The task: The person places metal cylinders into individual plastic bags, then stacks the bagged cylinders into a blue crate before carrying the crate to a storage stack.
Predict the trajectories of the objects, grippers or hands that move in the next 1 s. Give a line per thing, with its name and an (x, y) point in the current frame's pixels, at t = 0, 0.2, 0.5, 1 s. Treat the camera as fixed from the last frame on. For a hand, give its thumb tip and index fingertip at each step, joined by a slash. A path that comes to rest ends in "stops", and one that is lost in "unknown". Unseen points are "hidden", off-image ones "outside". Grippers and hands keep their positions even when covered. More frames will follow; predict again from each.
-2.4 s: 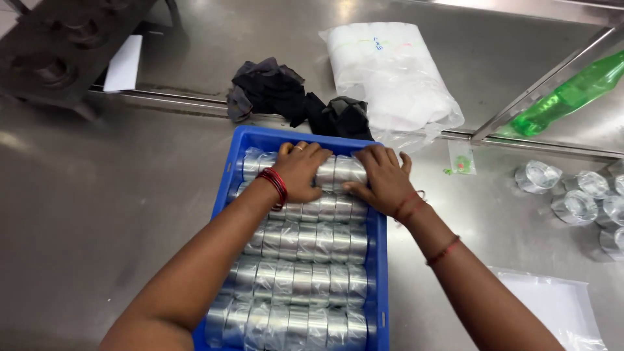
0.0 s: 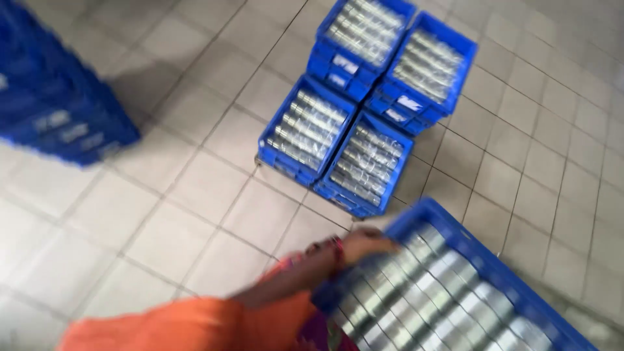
blue crate of bagged metal cylinders: (449, 302) (429, 221) (331, 190) (316, 184)
left hand: (395, 253)/(392, 251) (342, 192)/(345, 199) (264, 188)/(264, 197) (282, 222)/(275, 231)

